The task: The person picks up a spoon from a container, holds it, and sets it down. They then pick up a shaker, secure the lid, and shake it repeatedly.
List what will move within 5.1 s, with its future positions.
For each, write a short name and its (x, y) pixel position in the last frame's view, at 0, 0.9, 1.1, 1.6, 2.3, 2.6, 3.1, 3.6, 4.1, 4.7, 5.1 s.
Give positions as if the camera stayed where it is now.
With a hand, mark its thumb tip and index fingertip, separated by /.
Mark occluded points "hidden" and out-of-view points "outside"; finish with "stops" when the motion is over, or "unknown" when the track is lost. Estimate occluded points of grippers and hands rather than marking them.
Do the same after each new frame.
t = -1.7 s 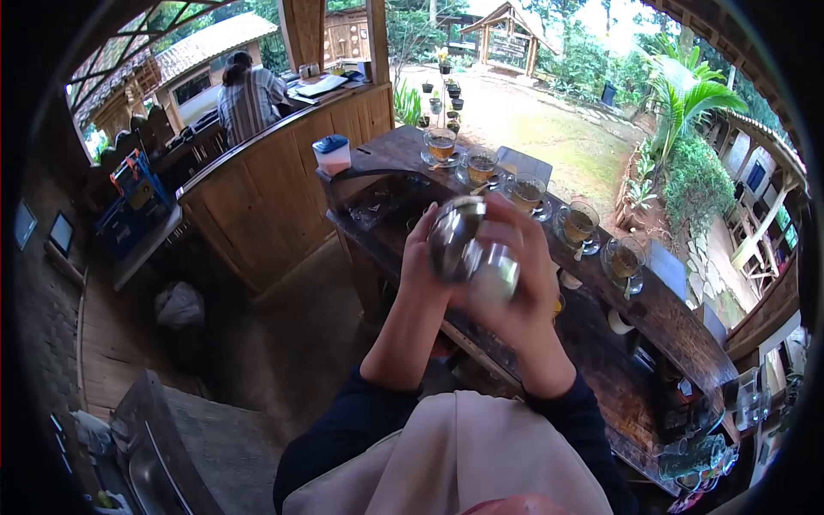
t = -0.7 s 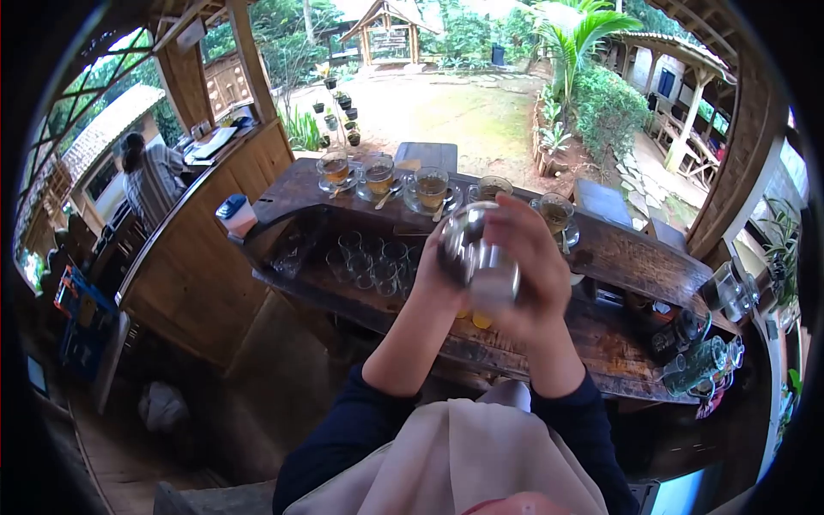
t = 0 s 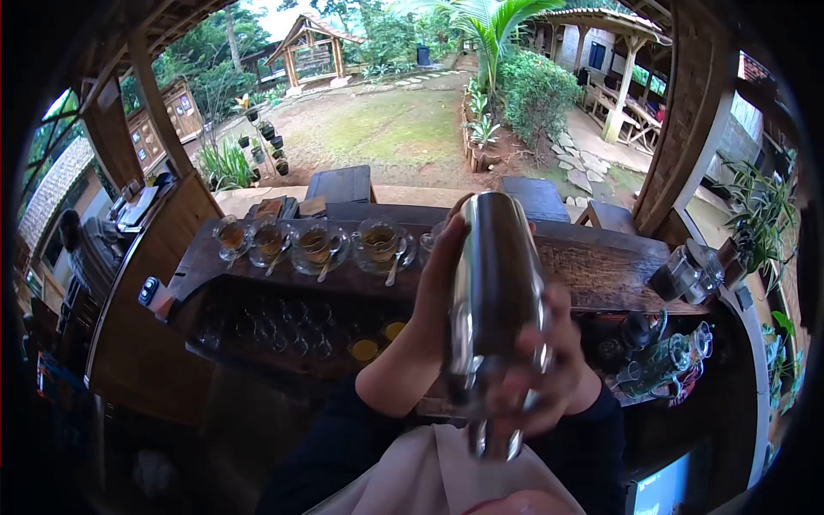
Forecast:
stainless steel cocktail shaker: (496, 315) (618, 167) (549, 168) (517, 179) (553, 179) (533, 204) (557, 204) (541, 189) (547, 197) (709, 191) (737, 162)
left hand: (455, 220)/(507, 221) (524, 95)/(581, 96) (479, 136)/(515, 131) (456, 150)/(483, 148) (463, 166)/(503, 152) (465, 180)/(503, 171) (483, 189)/(528, 175) (469, 194)/(512, 179) (492, 205)/(518, 193) (666, 135)/(684, 145) (717, 139)/(737, 151)
right hand: (482, 377)/(495, 396) (662, 265)/(665, 265) (602, 205)/(604, 160) (569, 214)/(570, 183) (598, 220)/(603, 146) (580, 243)/(594, 187) (594, 237)/(592, 176) (584, 209)/(572, 167) (596, 215)/(589, 167) (732, 200)/(739, 162) (750, 183)/(766, 162)

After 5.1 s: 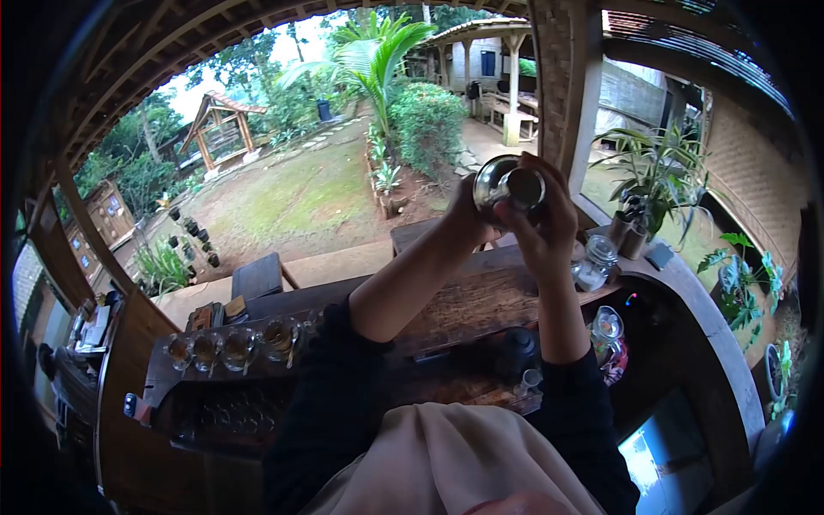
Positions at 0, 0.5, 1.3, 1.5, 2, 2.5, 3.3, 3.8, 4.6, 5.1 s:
stainless steel cocktail shaker: (506, 188) (573, 143) (572, 254) (488, 167) (361, 205) (331, 280) (340, 369) (322, 368) (312, 333) (323, 345)
left hand: (495, 165)/(524, 165) (539, 132)/(563, 135) (520, 99)/(574, 108) (451, 120)/(493, 117) (352, 197)/(373, 187) (312, 282)/(340, 265) (271, 317)/(312, 291) (259, 331)/(303, 293) (282, 311)/(307, 300) (287, 304)/(318, 289)
right hand: (504, 216)/(529, 178) (573, 153)/(601, 120) (518, 264)/(574, 243) (464, 198)/(514, 143) (351, 228)/(367, 182) (323, 308)/(324, 267) (352, 386)/(341, 369) (345, 410)/(355, 418) (322, 372)/(308, 340) (330, 382)/(318, 363)

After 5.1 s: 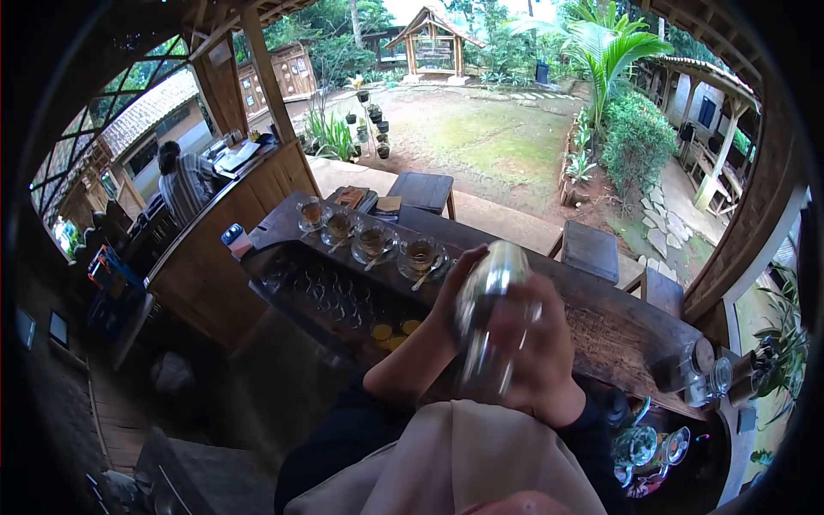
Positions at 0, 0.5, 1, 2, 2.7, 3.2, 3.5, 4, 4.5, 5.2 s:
stainless steel cocktail shaker: (491, 312) (483, 298) (487, 303) (678, 309) (748, 392) (760, 355) (709, 427) (619, 375) (483, 357) (463, 331)
left hand: (470, 245)/(509, 250) (456, 238)/(499, 239) (460, 243)/(502, 247) (679, 237)/(695, 244) (785, 274)/(791, 280) (777, 273)/(789, 259) (770, 296)/(791, 290) (646, 277)/(680, 267) (444, 295)/(495, 241) (440, 266)/(471, 264)
right hand: (484, 359)/(491, 338) (474, 347)/(486, 328) (477, 364)/(482, 343) (656, 353)/(700, 332) (708, 409)/(734, 434) unknown

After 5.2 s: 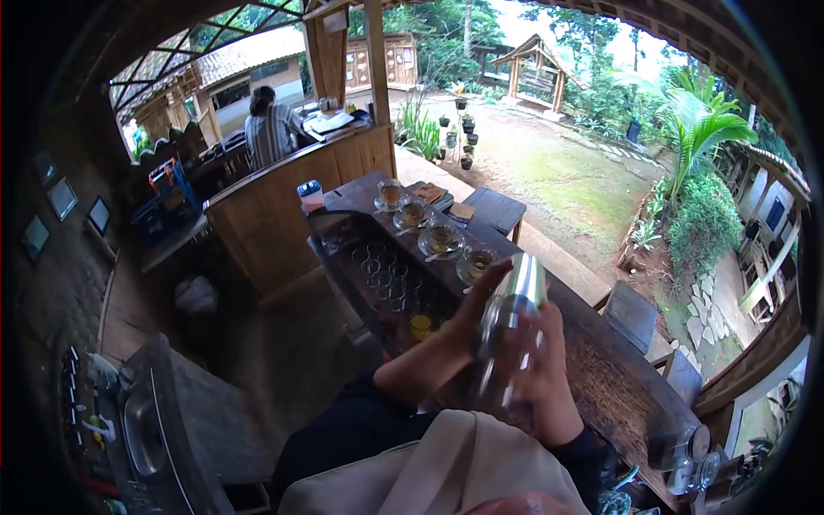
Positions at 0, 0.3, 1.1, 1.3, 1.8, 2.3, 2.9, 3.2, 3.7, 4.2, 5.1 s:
stainless steel cocktail shaker: (510, 327) (533, 342) (400, 319) (329, 304) (305, 304) (294, 307) (287, 304) (347, 297) (407, 337) (398, 392) (426, 445)
left hand: (506, 268)/(532, 275) (530, 283)/(555, 293) (417, 279)/(438, 295) (352, 260)/(378, 279) (325, 268)/(344, 271) (317, 262)/(337, 271) (293, 259)/(323, 262) (366, 268)/(381, 275) (422, 301)/(437, 313) (456, 324)/(484, 359) (504, 370)/(533, 393)
right hand: (492, 373)/(499, 359) (510, 386)/(515, 375) (368, 344)/(381, 332) (295, 338)/(289, 329) (277, 333)/(275, 318) (269, 340)/(257, 332) (269, 344)/(254, 342) (310, 314)/(314, 296) (363, 341)/(387, 333) (331, 386)/(341, 399) (348, 427)/(365, 469)

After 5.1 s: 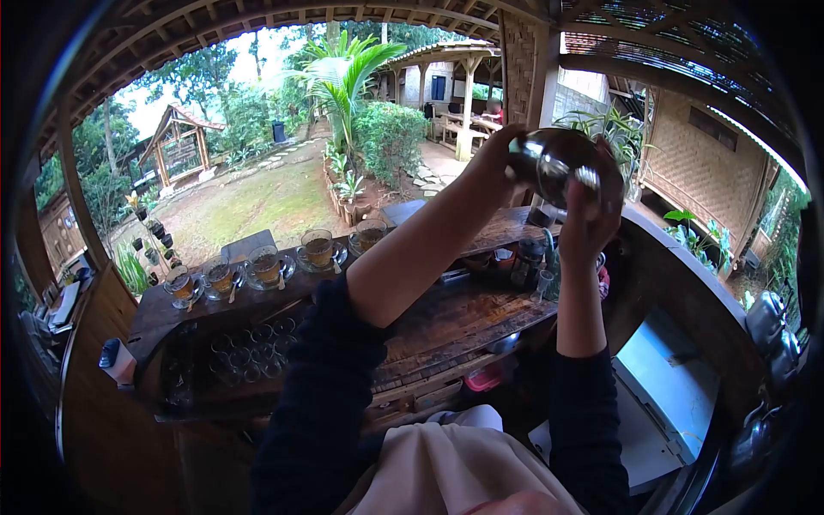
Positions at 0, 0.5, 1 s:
stainless steel cocktail shaker: (561, 165) (514, 163) (406, 198)
left hand: (522, 123)/(532, 129) (484, 127)/(499, 129) (400, 190)/(421, 183)
right hand: (566, 175)/(593, 149) (514, 183)/(552, 148) (388, 222)/(414, 177)

